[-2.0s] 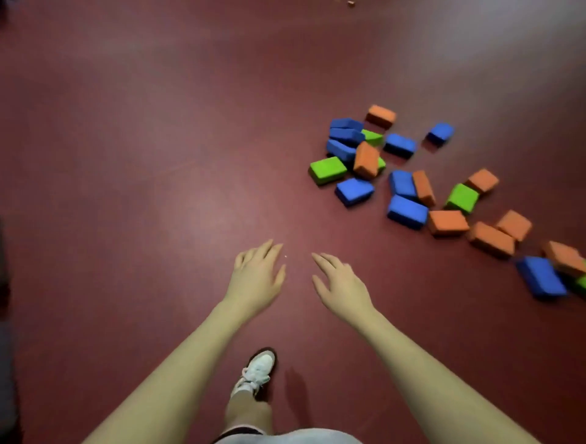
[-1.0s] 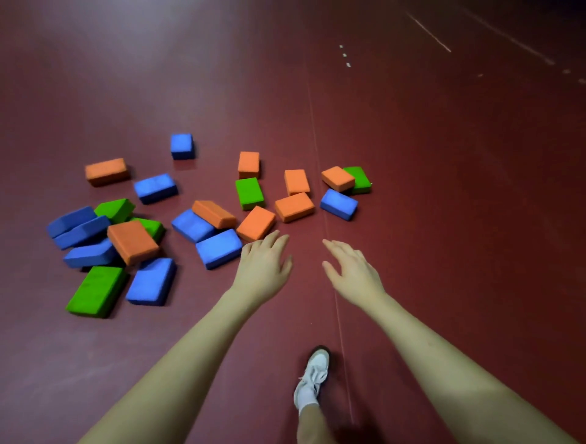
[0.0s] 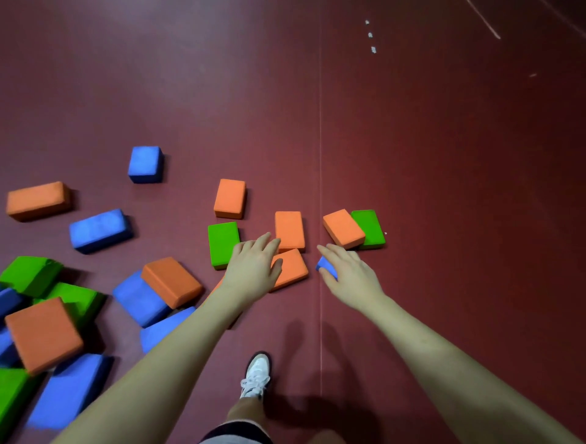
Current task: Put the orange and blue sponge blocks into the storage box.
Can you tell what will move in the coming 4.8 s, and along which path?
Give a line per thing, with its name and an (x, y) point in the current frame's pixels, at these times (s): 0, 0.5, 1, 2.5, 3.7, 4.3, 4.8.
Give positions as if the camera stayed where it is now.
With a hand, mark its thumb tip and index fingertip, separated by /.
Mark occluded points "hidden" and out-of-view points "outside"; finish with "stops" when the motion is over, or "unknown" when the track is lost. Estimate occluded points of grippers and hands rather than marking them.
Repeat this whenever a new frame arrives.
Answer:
orange sponge block: (289, 268) (289, 268) (289, 268) (282, 268) (304, 260) (304, 257) (308, 229)
blue sponge block: (328, 268) (328, 268) (328, 268) (328, 268) (334, 268) (332, 260) (345, 234)
left hand: (282, 260)/(275, 245) (291, 208)/(282, 201) (301, 231)/(290, 228) (288, 279)/(286, 262) (312, 262)/(304, 251) (312, 255)/(304, 245) (320, 230)/(307, 219)
right hand: (321, 268)/(318, 243) (320, 214)/(316, 201) (323, 229)/(316, 219) (294, 264)/(294, 257) (329, 261)/(326, 251) (325, 262)/(325, 246) (335, 237)/(333, 217)

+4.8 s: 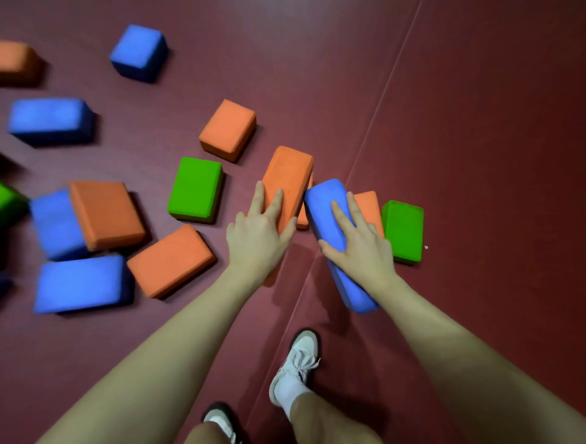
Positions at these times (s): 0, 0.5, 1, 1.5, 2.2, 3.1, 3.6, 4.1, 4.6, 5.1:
orange sponge block: (279, 209) (23, 372) hidden hidden hidden hidden hidden hidden hidden hidden
blue sponge block: (342, 244) (254, 430) hidden hidden hidden hidden hidden hidden hidden hidden
left hand: (293, 219)/(277, 189) outside unknown
right hand: (321, 242)/(333, 201) outside/(165, 309) unknown

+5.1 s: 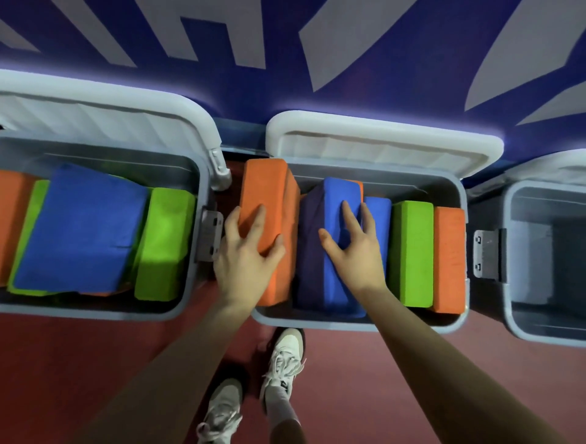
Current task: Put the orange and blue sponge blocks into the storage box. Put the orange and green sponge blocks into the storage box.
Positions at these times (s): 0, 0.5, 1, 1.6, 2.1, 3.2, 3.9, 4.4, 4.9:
orange sponge block: (268, 229) (277, 244) (278, 251) (278, 251) (278, 251) hidden hidden hidden hidden
blue sponge block: (330, 247) (318, 255) (317, 250) (317, 250) (317, 250) hidden hidden hidden hidden
left hand: (281, 239)/(265, 211) (287, 253)/(279, 229) (260, 276)/(271, 228) unknown
right hand: (321, 231)/(345, 200) (311, 250)/(320, 226) (326, 306)/(350, 260) unknown

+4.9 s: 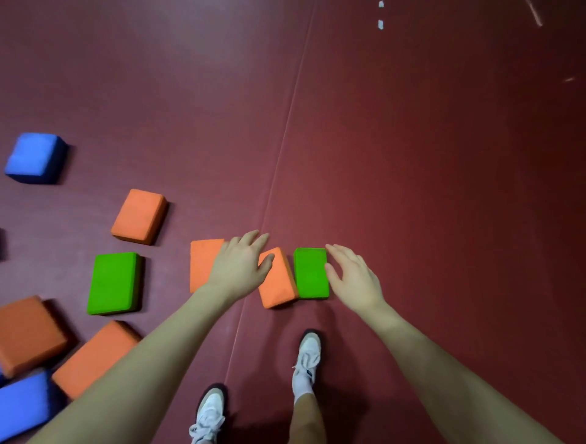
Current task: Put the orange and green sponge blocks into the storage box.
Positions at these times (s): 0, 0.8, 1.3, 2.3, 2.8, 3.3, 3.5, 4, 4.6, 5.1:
orange sponge block: (277, 278) (277, 278) (275, 278) (272, 271) (285, 272) (288, 271) (285, 267) (242, 273) (102, 437) outside
green sponge block: (311, 273) (311, 273) (311, 273) (313, 273) (308, 273) (311, 271) (309, 265) (276, 260) (162, 394) outside
left hand: (272, 253)/(265, 233) (300, 267)/(295, 255) (289, 274)/(287, 266) (282, 283)/(269, 262) (293, 283)/(283, 263) (295, 285)/(286, 264) (292, 281)/(283, 260) (259, 285)/(235, 260) outside unknown
right hand: (328, 264)/(327, 242) (315, 270)/(314, 259) (289, 284)/(289, 273) (290, 281)/(299, 264) (305, 280)/(306, 266) (302, 288)/(312, 267) (302, 283)/(310, 262) (273, 285)/(277, 252) outside/(152, 367) outside

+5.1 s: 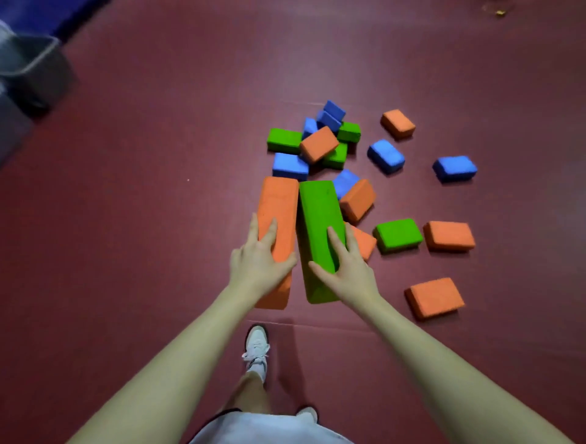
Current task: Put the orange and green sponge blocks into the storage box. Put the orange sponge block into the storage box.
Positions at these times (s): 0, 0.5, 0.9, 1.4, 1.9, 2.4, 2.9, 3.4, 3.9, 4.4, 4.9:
orange sponge block: (276, 241) (40, 227) outside outside outside outside outside outside outside outside outside
green sponge block: (322, 241) (72, 200) outside outside outside outside outside outside outside outside outside
left hand: (294, 250)/(274, 214) (32, 229)/outside outside outside outside outside outside outside outside outside outside
right hand: (309, 262)/(328, 223) (64, 226)/(70, 181) outside outside outside outside outside outside outside outside outside

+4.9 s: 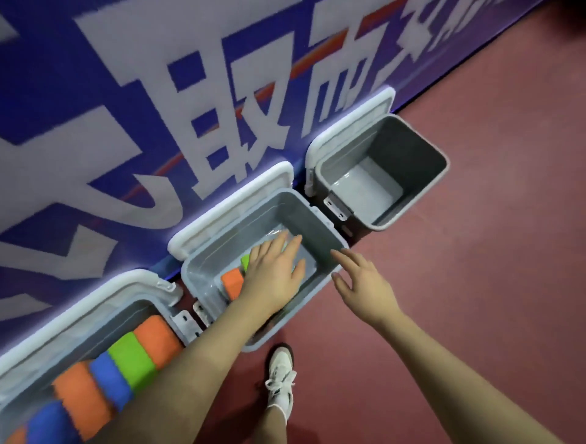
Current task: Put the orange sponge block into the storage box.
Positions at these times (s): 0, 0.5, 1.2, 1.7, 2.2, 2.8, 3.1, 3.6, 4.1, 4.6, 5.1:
left hand: (302, 256)/(299, 229) outside/(581, 443) unknown
right hand: (334, 270)/(331, 246) outside unknown

